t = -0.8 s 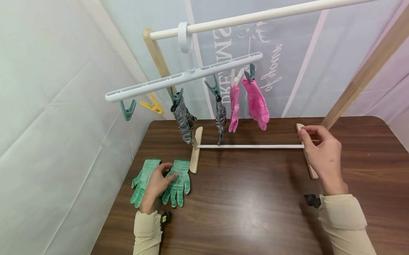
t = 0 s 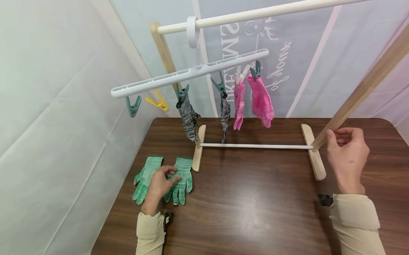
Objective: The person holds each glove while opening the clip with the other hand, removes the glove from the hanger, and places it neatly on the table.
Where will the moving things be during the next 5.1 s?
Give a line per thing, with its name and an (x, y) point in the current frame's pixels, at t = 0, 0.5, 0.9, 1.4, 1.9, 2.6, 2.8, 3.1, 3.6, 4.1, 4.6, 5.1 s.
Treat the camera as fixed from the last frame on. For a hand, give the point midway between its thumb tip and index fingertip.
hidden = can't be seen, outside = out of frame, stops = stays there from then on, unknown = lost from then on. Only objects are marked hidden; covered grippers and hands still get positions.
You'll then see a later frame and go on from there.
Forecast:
green knit glove: (181, 180) (177, 180) (177, 180) (166, 183) stops
gray knit glove: (189, 118) (189, 118) (189, 118) (189, 118) (189, 118) (189, 117) (190, 117) (188, 118) (188, 119) (189, 122) (192, 129) (194, 134)
left hand: (180, 176) (179, 176) (179, 176) (175, 157) (184, 129) (193, 126) (194, 126) (193, 124) (189, 126) (193, 130) (198, 136) (201, 136)
right hand: (341, 130) (344, 139) (344, 139) (343, 139) (344, 139) (341, 140) (340, 139) (339, 139) (336, 143) (287, 150) (229, 135) (195, 111)

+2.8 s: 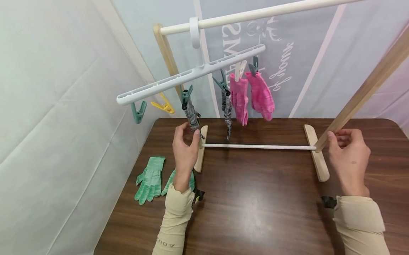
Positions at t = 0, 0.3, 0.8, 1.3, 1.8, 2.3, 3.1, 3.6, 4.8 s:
gray knit glove: (192, 118) (191, 119) (190, 120) (192, 122) (196, 129) (198, 134) (202, 141) (209, 149) (219, 174)
pale blue clip hanger: (199, 72) (199, 72) (199, 72) (199, 72) (199, 72) (199, 72) (203, 82) (202, 82) (199, 78)
left hand: (198, 126) (196, 124) (192, 126) (197, 130) (202, 136) (205, 136) (208, 142) (211, 147) (221, 169)
right hand: (341, 131) (340, 132) (338, 136) (290, 145) (233, 133) (200, 110) (199, 110) (200, 109) (207, 112)

